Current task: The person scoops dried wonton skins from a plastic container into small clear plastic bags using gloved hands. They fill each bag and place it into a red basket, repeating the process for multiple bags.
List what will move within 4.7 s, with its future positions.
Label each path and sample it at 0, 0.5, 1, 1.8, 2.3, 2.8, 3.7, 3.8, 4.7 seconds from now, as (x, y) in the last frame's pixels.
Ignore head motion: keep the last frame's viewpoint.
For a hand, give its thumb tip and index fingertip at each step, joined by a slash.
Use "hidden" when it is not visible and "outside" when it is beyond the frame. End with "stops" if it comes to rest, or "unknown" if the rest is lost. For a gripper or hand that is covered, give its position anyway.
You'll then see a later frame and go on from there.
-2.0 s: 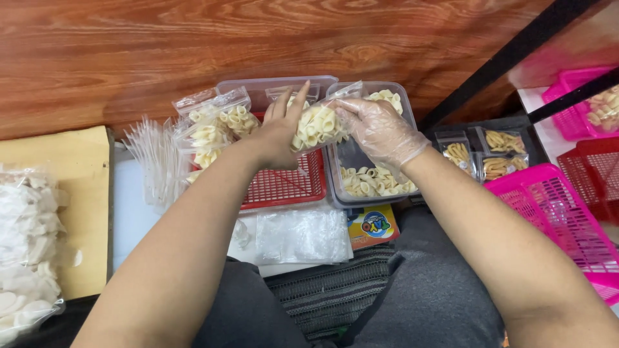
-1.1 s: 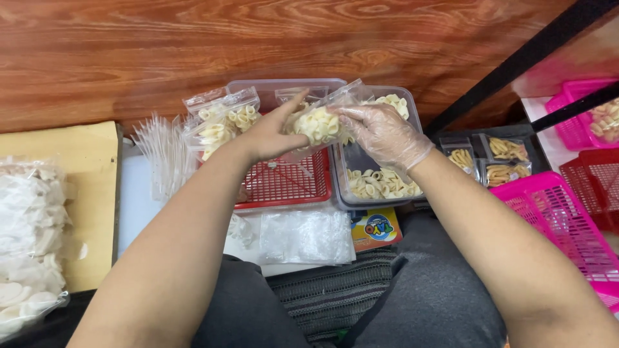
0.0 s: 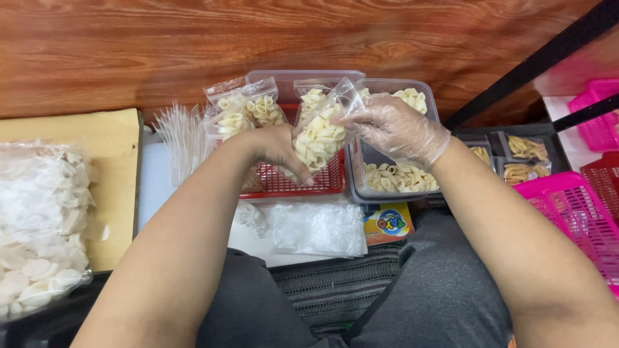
clear zip bag of dried wonton skins: (318, 140) (327, 137) (333, 139) (328, 142) (318, 138) (312, 149) (326, 155) (328, 155) (344, 145)
left hand: (312, 184)/(313, 154) (304, 187)/(316, 121) (330, 149)/(314, 153) (325, 113)/(314, 143) (335, 159)/(335, 122) (339, 152)/(335, 121) (355, 147)/(357, 116) (355, 148)/(358, 117) (375, 133)/(371, 119)
right hand: (343, 126)/(338, 124) (353, 119)/(347, 117) (363, 120)/(352, 117) (354, 126)/(344, 128) (343, 128)/(343, 108) (342, 132)/(332, 126) (354, 147)/(340, 138) (358, 147)/(346, 138) (370, 135)/(362, 135)

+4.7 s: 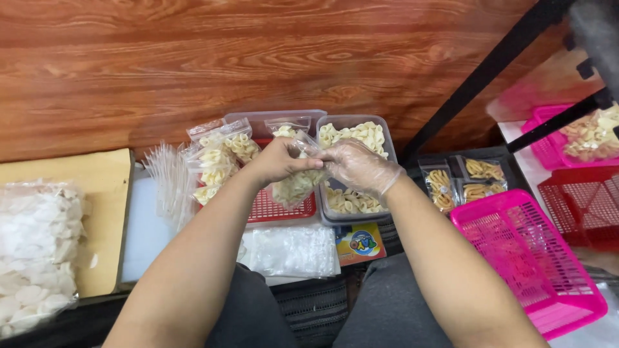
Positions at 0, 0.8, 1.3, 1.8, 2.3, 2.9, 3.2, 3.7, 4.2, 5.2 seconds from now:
clear zip bag of dried wonton skins: (299, 177) (305, 175) (296, 191) (288, 164) (297, 167) (297, 166) (300, 169) (308, 169) (309, 169) (299, 162)
pinch of dried wonton skins: hidden hidden hidden hidden hidden (334, 174) (337, 159) (326, 160) (326, 160) hidden
left hand: (323, 167)/(321, 154) (325, 162)/(304, 120) (332, 184)/(305, 136) (309, 187)/(289, 141) (312, 188)/(295, 142) (316, 182)/(296, 144) (317, 188)/(305, 146) (317, 190)/(313, 147) (321, 188)/(313, 148) (312, 176)/(302, 137)
right hand: (320, 168)/(314, 168) (321, 161)/(315, 153) (297, 168)/(294, 159) (349, 182)/(345, 166) (327, 193)/(321, 180) (332, 180)/(327, 175) (337, 165)/(333, 160) (321, 167)/(313, 152) (322, 167)/(315, 149) (303, 167)/(306, 156)

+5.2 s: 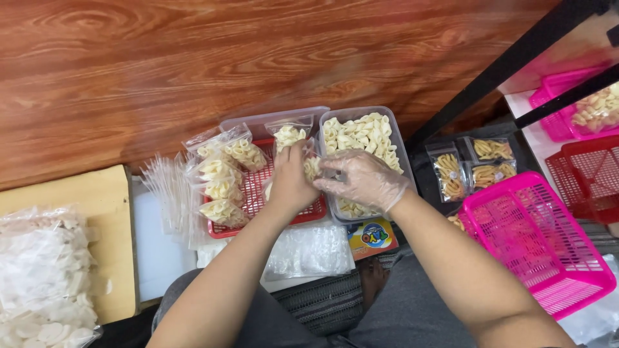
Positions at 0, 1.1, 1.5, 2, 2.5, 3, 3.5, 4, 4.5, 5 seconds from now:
clear zip bag of dried wonton skins: (309, 171) (293, 186) (295, 187) (293, 188) (294, 189) (298, 191) (299, 185) (296, 183) (298, 186) (296, 190)
left hand: (324, 184)/(309, 142) (310, 153)/(315, 150) (305, 151)/(313, 155) (308, 149)/(319, 151) (308, 149)/(316, 149) (320, 169)/(318, 155) (313, 157)/(311, 148) (308, 154)/(307, 146) (311, 159)/(310, 148) (310, 164)/(310, 154)
right hand: (315, 181)/(316, 165) (317, 176)/(312, 159) (311, 178)/(306, 159) (311, 184)/(309, 163) (312, 179)/(307, 172) (323, 164)/(311, 156) (317, 156)/(325, 126) (315, 157)/(315, 151) stops

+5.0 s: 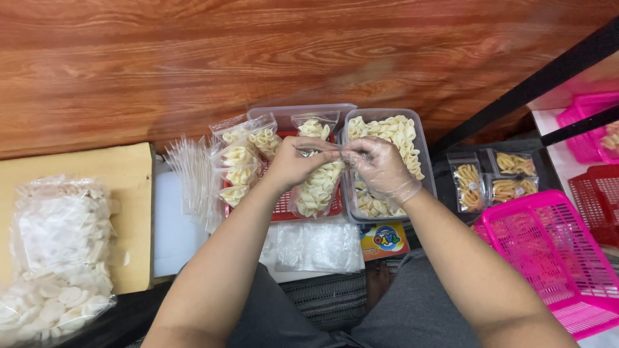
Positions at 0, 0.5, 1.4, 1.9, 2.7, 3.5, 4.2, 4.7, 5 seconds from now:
clear zip bag of dried wonton skins: (319, 183) (320, 179) (319, 176) (319, 177) (320, 177) (322, 178) (324, 174) (327, 169) (326, 168)
left hand: (337, 159)/(337, 148) (336, 146)/(334, 138) (333, 142)/(333, 135) (334, 144)/(334, 138) (334, 145)/(336, 137) (335, 146)/(340, 144) (318, 147)/(317, 143) stops

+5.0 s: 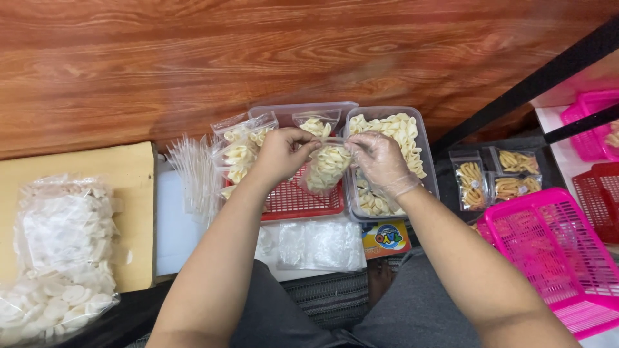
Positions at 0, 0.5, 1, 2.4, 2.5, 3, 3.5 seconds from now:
clear zip bag of dried wonton skins: (327, 166) (327, 166) (327, 167) (298, 162) (291, 158) (303, 157) (311, 154)
left hand: (318, 146)/(320, 141) (322, 152)/(322, 148) (328, 155)/(330, 148) (287, 134)/(287, 138) (283, 141)/(280, 137) (282, 158)/(280, 135) (303, 165)/(290, 129)
right hand: (343, 147)/(343, 143) (346, 149)/(344, 146) (344, 150)/(343, 147) (310, 136)/(309, 137) (302, 135)/(302, 135) (311, 134)/(316, 135) (331, 133)/(322, 125)

